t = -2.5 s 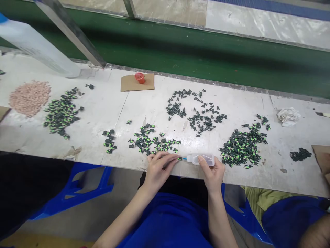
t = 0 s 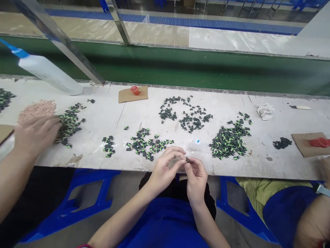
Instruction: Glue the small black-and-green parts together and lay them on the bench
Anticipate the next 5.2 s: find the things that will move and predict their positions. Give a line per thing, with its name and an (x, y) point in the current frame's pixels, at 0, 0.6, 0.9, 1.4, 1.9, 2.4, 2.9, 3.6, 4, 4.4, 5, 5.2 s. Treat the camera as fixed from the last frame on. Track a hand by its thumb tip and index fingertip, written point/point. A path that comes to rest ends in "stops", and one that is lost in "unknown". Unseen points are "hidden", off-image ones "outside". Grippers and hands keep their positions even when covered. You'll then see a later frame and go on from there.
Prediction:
small clear glue bottle with blue tip: (196, 145) (196, 145) (196, 145) (196, 145) (196, 145) (196, 145) (196, 145) (197, 156) (191, 154) stops
small black-and-green part: (173, 157) (173, 156) (174, 158) (175, 159) (176, 164) (188, 159) hidden hidden hidden hidden hidden hidden
tiny black part: (187, 159) (181, 155) (176, 157) (176, 159) (177, 164) (189, 159) hidden hidden hidden hidden hidden hidden
left hand: (181, 156)/(184, 160) (169, 155)/(173, 155) (170, 158)/(174, 157) (173, 161)/(176, 159) (175, 165)/(176, 164) (177, 162)/(179, 153) (163, 149)/(174, 149) (171, 158)/(170, 155) (168, 156)/(169, 149) (167, 156)/(169, 150) stops
right hand: (185, 163)/(186, 160) (181, 160)/(178, 154) (178, 159)/(174, 157) (180, 163)/(176, 160) (178, 166)/(179, 157) (193, 160)/(191, 158) (190, 147)/(197, 140) (194, 157)/(194, 153) (187, 150)/(187, 153) (185, 150)/(184, 154) stops

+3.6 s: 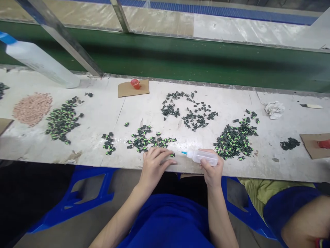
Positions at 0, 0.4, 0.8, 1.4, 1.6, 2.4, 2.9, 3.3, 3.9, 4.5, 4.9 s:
small clear glue bottle with blue tip: (202, 157) (196, 155) (194, 154) (195, 154) (194, 154) (206, 143) (202, 146) stops
tiny black part: hidden hidden hidden hidden hidden hidden hidden (187, 154) (180, 155) (176, 157) (177, 160)
left hand: (174, 158)/(173, 154) (171, 155)/(172, 148) (171, 155)/(172, 150) (171, 154)/(172, 151) (171, 155)/(172, 151) (173, 133)/(176, 131) (186, 123)/(186, 125) (179, 151)/(184, 156) (169, 155)/(173, 154) (172, 159)/(177, 157) (174, 163)/(178, 160)
right hand: (199, 158)/(199, 153) (192, 151)/(191, 154) (189, 151)/(188, 154) (190, 150)/(189, 154) (188, 151)/(188, 155) (201, 149)/(211, 143) (198, 155)/(216, 146) (184, 160)/(187, 152) (181, 156)/(177, 154) (232, 147)/(235, 140) (179, 164)/(174, 162)

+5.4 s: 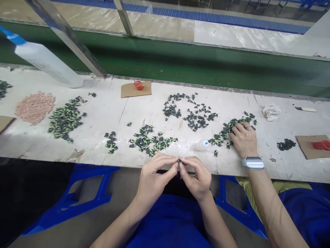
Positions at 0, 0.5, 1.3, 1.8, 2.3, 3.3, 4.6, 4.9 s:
small clear glue bottle with blue tip: (203, 145) (203, 145) (203, 151) (202, 157) (196, 156) (195, 155) (199, 142) (199, 142)
small black-and-green part: (179, 161) (191, 165) (248, 152) stops
tiny black part: (179, 161) (192, 165) hidden hidden hidden hidden hidden hidden
tiny black part: hidden hidden hidden hidden hidden hidden (172, 127) (179, 155)
left hand: (178, 164)/(181, 161) (187, 165)/(191, 156) (175, 152)/(180, 146) (172, 155)/(174, 147) (172, 154)/(173, 147) (172, 154)/(173, 149) (170, 126)/(173, 128) (175, 154)/(179, 157)
right hand: (182, 165)/(179, 162) (197, 167)/(195, 164) (195, 152)/(200, 146) (194, 156)/(200, 155) (191, 152)/(193, 153) (191, 151)/(193, 154) (192, 157)/(202, 152) (182, 157)/(178, 156)

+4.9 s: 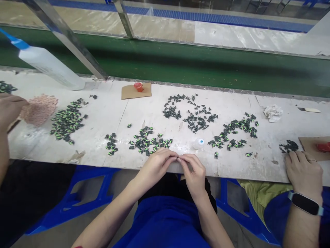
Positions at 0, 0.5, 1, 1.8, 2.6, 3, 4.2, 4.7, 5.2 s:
small clear glue bottle with blue tip: (199, 144) (199, 144) (199, 144) (199, 144) (199, 144) (203, 147) (196, 153) (196, 153) (207, 152)
small black-and-green part: (175, 157) (177, 158) (179, 161) (183, 168) (241, 161) stops
tiny black part: (178, 158) (179, 157) (180, 160) (183, 167) hidden hidden hidden hidden hidden
left hand: (174, 156)/(179, 159) (172, 158)/(177, 158) (178, 163)/(179, 161) (181, 169)/(182, 170) (167, 147)/(172, 147) (172, 152)/(177, 152) (174, 155)/(176, 153) stops
right hand: (181, 159)/(177, 158) (181, 158)/(178, 158) (183, 163)/(180, 163) (185, 169)/(185, 164) (204, 151)/(214, 142) (197, 151)/(202, 145) (195, 150)/(194, 156) (194, 150)/(194, 156) (203, 151)/(205, 154)

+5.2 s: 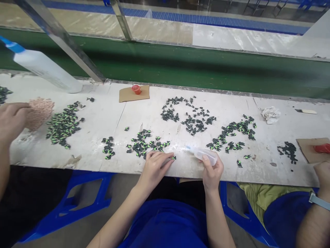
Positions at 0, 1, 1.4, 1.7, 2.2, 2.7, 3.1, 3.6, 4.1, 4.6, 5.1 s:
small clear glue bottle with blue tip: (205, 155) (197, 149) (197, 149) (197, 149) (197, 149) (197, 149) (197, 149) (197, 149) (203, 154) (221, 163) (218, 160)
small black-and-green part: (174, 158) (174, 158) (174, 158) (176, 160) (179, 163) (181, 168) (185, 171) (215, 162) (246, 153) stops
tiny black part: hidden (182, 161) (182, 161) (178, 160) (179, 163) (182, 169) (186, 171) hidden hidden hidden hidden
left hand: (172, 158)/(174, 156) (178, 155)/(180, 159) (172, 160)/(176, 158) (172, 159)/(177, 159) (176, 165)/(178, 163) (181, 172)/(183, 170) (186, 174)/(187, 173) (159, 150)/(168, 150) (149, 151)/(161, 151) (144, 150)/(157, 151) (152, 153)/(157, 157)
right hand: (201, 155)/(203, 157) (183, 166)/(184, 162) (184, 162)/(181, 162) (180, 161)/(178, 161) (183, 166)/(179, 165) (183, 171)/(184, 164) (187, 173)/(186, 169) (225, 158)/(228, 152) (195, 156)/(201, 151) (221, 163)/(217, 156) (217, 160)/(214, 155)

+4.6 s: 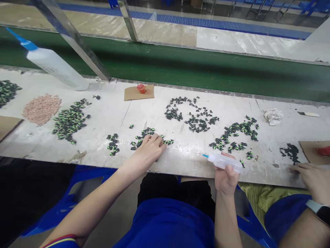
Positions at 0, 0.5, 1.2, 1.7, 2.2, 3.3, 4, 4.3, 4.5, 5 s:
small clear glue bottle with blue tip: (225, 162) (221, 158) (196, 159) (195, 159) (196, 158) (207, 147) stops
bunch of tiny black parts: (173, 113) (173, 113) (173, 113) (173, 113) (173, 113) (173, 113) (175, 132) stops
left hand: (148, 148)/(160, 149) (156, 150)/(161, 155) (172, 158)/(174, 152) (174, 156)/(174, 153) (174, 156)/(174, 154) (169, 127)/(170, 126) (179, 130)/(182, 129) (184, 138)/(183, 140) (183, 142)/(182, 145) (176, 158)/(180, 154)
right hand: (225, 162)/(220, 155) (221, 159)/(217, 154) (194, 156)/(194, 158) (191, 155)/(192, 160) (192, 155)/(193, 160) (200, 151)/(214, 148) (201, 162)/(216, 159) (197, 164)/(202, 161) (194, 161)/(194, 154) (188, 157)/(188, 158)

